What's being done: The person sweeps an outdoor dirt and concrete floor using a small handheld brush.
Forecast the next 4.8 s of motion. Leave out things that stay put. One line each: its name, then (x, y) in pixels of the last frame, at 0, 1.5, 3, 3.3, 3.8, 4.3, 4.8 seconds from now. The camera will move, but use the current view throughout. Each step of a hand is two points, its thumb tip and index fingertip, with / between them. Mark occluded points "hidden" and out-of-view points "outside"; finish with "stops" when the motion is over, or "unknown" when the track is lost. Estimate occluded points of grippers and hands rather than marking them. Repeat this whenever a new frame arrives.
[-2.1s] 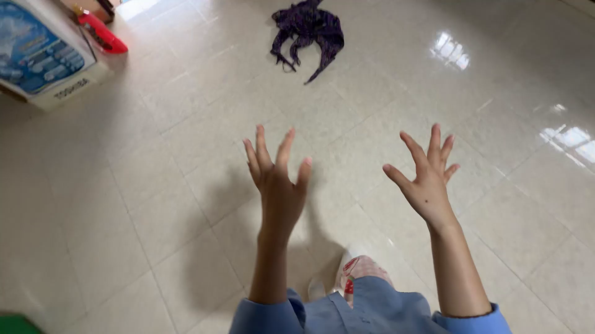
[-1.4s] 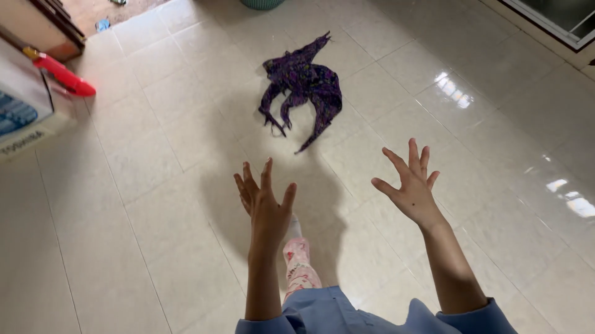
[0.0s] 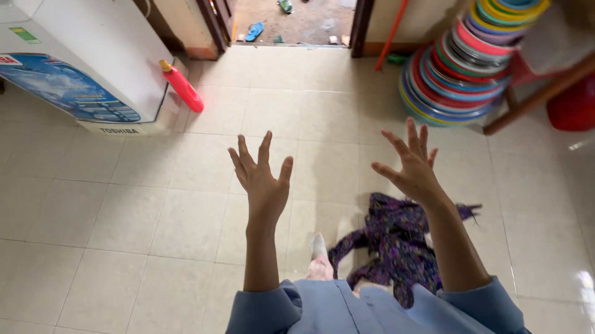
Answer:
left hand: (291, 161)/(271, 135) outside outside outside outside outside outside
right hand: (372, 168)/(383, 135) outside outside outside outside outside outside

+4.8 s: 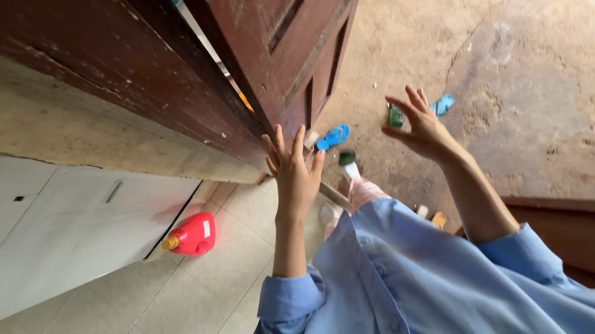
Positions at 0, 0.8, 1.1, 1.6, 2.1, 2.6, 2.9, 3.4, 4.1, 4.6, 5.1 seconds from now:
left hand: (322, 152)/(302, 126) (371, 112)/(355, 78) (404, 94)/(395, 61) (500, 39)/(506, 9) (552, 7)/outside outside outside outside outside outside outside
right hand: (384, 132)/(388, 98) (448, 100)/(466, 63) (490, 91)/(513, 61) (563, 65)/(581, 51) (566, 67)/(582, 57) outside outside outside outside outside outside

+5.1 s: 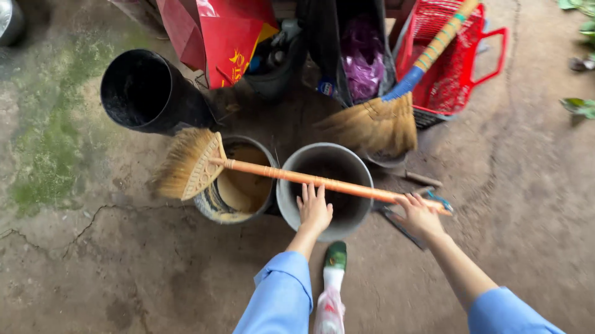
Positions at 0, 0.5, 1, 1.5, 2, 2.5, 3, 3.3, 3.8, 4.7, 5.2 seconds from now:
broom with orange handle: (297, 177) (313, 195) (475, 279) outside outside hidden hidden hidden hidden outside outside
left hand: (330, 207)/(321, 185) (312, 195)/(314, 194) (439, 228)/(443, 226) outside outside outside outside outside outside outside outside
right hand: (393, 219)/(397, 200) (405, 228)/(406, 217) outside unknown

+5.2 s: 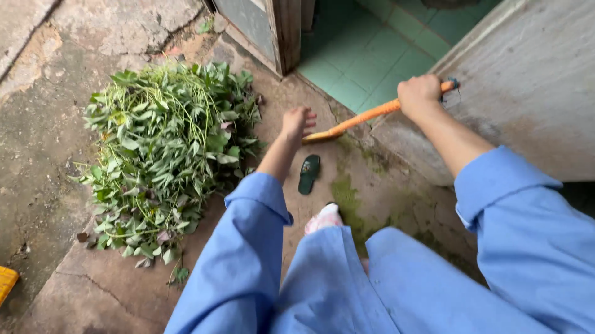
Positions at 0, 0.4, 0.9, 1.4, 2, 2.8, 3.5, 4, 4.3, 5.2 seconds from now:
broom with orange handle: (367, 116) (375, 114) (371, 113) (369, 84) (321, 108) (335, 187) (311, 175) (376, 281) (427, 289) (420, 310)
left hand: (307, 112)/(310, 111) (323, 99)/(326, 100) (321, 71)/(324, 72) (354, 98)/(362, 107) (334, 110)/(346, 112) (354, 202)/(353, 208) (344, 214)/(340, 219) (369, 284)/(363, 286) (396, 273)/(398, 274) (394, 307)/(388, 312)
right hand: (409, 98)/(408, 98) (422, 99)/(422, 99) (419, 89)/(418, 90) (424, 66)/(426, 64) (324, 111)/(324, 97) (362, 203)/(345, 208) (329, 200)/(319, 208) (386, 309)/(371, 307) (413, 277)/(406, 293) outside

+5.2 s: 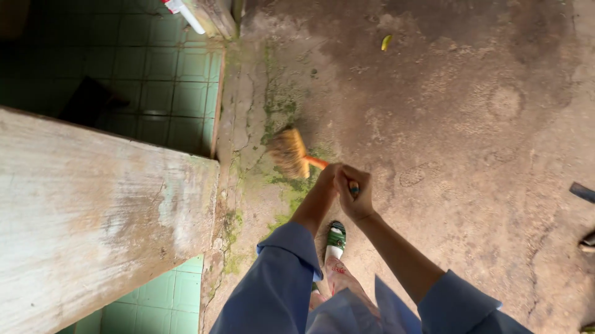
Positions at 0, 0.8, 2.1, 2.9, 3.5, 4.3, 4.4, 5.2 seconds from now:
broom with orange handle: (321, 164) (235, 116) (253, 2) outside outside outside outside outside
left hand: (340, 165)/(347, 165) (269, 119)/(268, 124) (269, 40)/(265, 44) outside outside outside outside outside
right hand: (339, 172)/(338, 184) (238, 108)/(239, 115) (237, 4)/(238, 11) outside outside outside outside outside

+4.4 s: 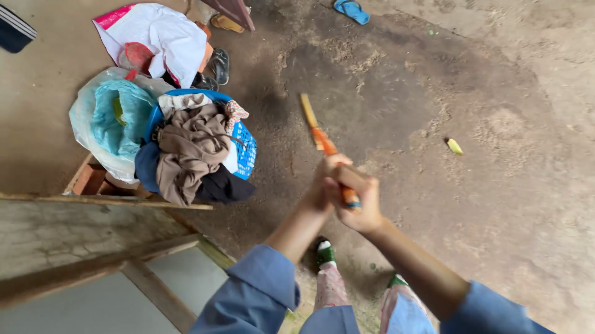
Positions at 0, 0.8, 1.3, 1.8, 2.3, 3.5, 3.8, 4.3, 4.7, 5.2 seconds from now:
broom with orange handle: (329, 148) (374, 78) (225, 58) (281, 11) (228, 14) outside outside outside outside outside
brown wooden door: (231, 11) (231, 11) (231, 11) (231, 11) (231, 11) outside outside outside stops
left hand: (346, 165)/(344, 173) (387, 96)/(382, 103) (257, 71)/(258, 81) (310, 28)/(314, 33) (263, 31)/(265, 35) outside outside outside outside outside
right hand: (331, 180)/(338, 189) (364, 94)/(366, 98) (242, 55)/(242, 61) outside/(270, 4) outside/(245, 6) outside outside outside outside outside

